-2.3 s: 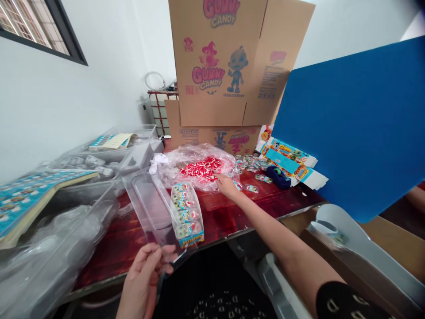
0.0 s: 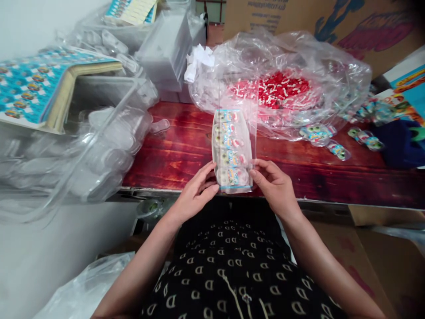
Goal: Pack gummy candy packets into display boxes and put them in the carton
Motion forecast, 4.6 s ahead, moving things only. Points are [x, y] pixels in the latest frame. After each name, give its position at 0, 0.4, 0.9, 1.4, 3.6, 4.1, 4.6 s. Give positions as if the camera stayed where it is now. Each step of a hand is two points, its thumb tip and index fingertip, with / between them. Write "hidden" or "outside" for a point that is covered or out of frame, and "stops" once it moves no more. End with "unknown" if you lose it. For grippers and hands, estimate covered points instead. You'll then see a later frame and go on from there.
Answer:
clear plastic lid: [237, 137] [233, 147] [231, 147] [232, 145] hidden [229, 134] [233, 133]
tray of gummy candy packets: [231, 152] [232, 150] [230, 149] [230, 149] [222, 137] stops
left hand: [219, 188]/[219, 164] [222, 178]/[218, 159] [220, 179]/[231, 172] [228, 190]/[232, 179] unknown
right hand: [251, 172]/[250, 163] [248, 167]/[249, 157] [247, 163]/[249, 154] [249, 162]/[251, 155] outside outside outside

